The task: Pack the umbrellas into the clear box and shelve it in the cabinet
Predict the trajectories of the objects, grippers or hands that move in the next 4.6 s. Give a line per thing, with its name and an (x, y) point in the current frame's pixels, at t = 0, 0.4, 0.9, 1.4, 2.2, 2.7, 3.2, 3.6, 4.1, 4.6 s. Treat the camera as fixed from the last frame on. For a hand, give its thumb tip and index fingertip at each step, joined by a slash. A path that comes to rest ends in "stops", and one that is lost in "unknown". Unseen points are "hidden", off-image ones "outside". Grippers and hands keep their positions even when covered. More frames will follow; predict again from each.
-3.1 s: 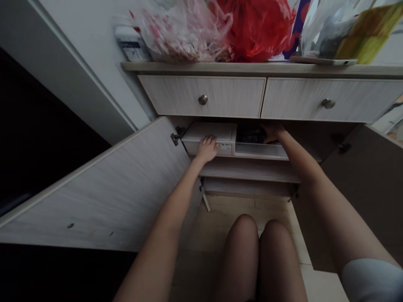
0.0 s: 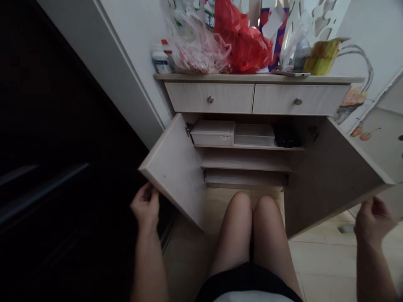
light wood cabinet door: (180, 174) (203, 163) (215, 155) (215, 153) (214, 151) (215, 151) (215, 151) (215, 151) (212, 155) (198, 163)
light wood cabinet door: hidden (302, 169) (287, 155) (283, 154) (282, 153) (283, 153) (283, 153) (283, 154) (289, 157) (300, 164)
left hand: (157, 185)/(151, 183) (208, 172)/(206, 171) (239, 151)/(238, 151) (244, 141)/(243, 142) (246, 138)/(245, 138) unknown

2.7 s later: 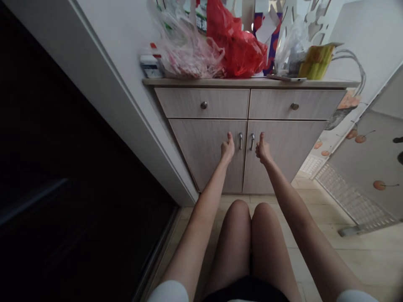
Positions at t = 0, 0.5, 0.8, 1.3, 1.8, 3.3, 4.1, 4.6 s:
light wood cabinet door: (211, 158) (211, 158) (211, 158) (208, 163) (192, 172) (153, 181) stops
light wood cabinet door: (281, 159) (281, 159) (282, 159) (288, 163) (300, 170) (339, 182) stops
clear plastic box: (251, 143) (251, 143) (251, 143) (251, 143) (251, 143) (251, 143) (251, 139) (256, 152)

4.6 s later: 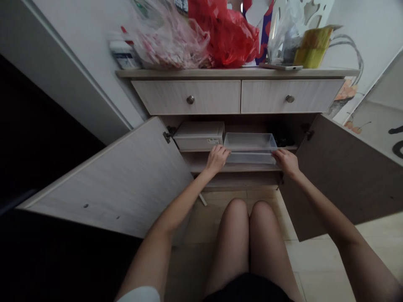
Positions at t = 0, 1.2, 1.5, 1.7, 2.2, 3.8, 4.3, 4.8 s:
clear plastic box: (250, 149) (248, 196) stops
dark folded umbrella: (277, 134) (277, 134) (277, 134) (271, 132) (269, 134) (244, 186) stops
dark plaid folded umbrella: (284, 134) (284, 134) (284, 134) (284, 134) (284, 134) (284, 134) (274, 133) (276, 143)
left hand: (229, 154)/(230, 154) (220, 196)/(223, 189) stops
right hand: (273, 155)/(272, 155) (275, 200)/(275, 198) (272, 144)/(273, 140) (268, 141)/(272, 139) (274, 144)/(276, 140) (271, 152)/(273, 146) (279, 144)/(277, 142) (282, 145)/(283, 145)

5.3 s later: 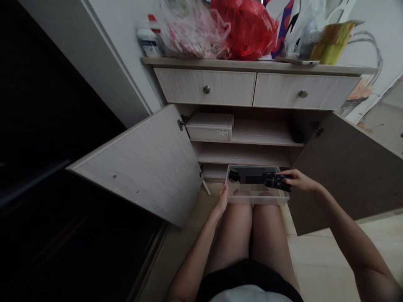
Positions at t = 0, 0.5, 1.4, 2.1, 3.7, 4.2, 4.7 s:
white box sleeve: (210, 127) (210, 127) (210, 127) (210, 127) (210, 127) (220, 129) (227, 134)
dark plaid folded umbrella: (268, 180) (260, 182) stops
navy folded umbrella: (296, 131) (296, 131) (295, 131) hidden (256, 192) stops
left hand: (228, 181)/(230, 178) (229, 181)/(229, 178) (228, 182)/(229, 181) (229, 181)/(230, 181) (221, 135)/(219, 127) (234, 134)/(235, 130) (203, 125)/(203, 132)
right hand: (282, 181)/(274, 177) (276, 188)/(265, 182) (288, 140)/(294, 136) unknown

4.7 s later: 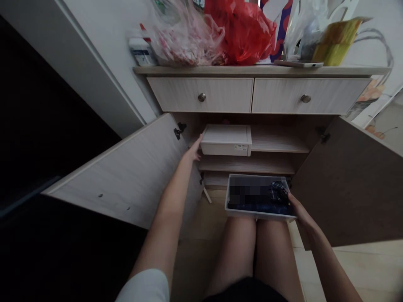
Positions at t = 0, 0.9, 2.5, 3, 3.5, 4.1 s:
clear plastic box: (259, 197) (282, 180) (278, 177) (282, 165) hidden hidden
white box sleeve: (226, 140) (211, 174) (241, 174) (251, 160) (253, 141) (253, 135)
left hand: (201, 133)/(202, 139) (177, 181)/(183, 178) (210, 178)/(214, 176) (230, 169)/(227, 165) (237, 148)/(234, 149) (233, 146)/(232, 150)
right hand: (287, 192)/(279, 190) (313, 184)/(306, 181) (280, 169)/(275, 169) (279, 166)/(276, 158) (283, 131)/(270, 137) (273, 146)/(274, 146)

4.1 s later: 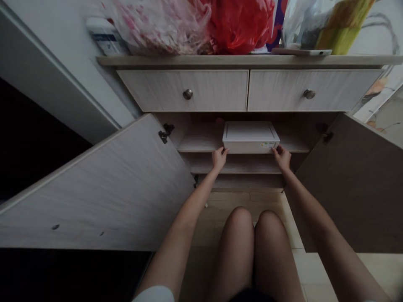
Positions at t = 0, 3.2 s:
light wood cabinet door: (121, 195) (164, 190)
light wood cabinet door: (353, 185) (335, 187)
left hand: (229, 149)/(227, 153) (141, 224)/(137, 218)
right hand: (273, 149)/(273, 147) (388, 230)/(379, 222)

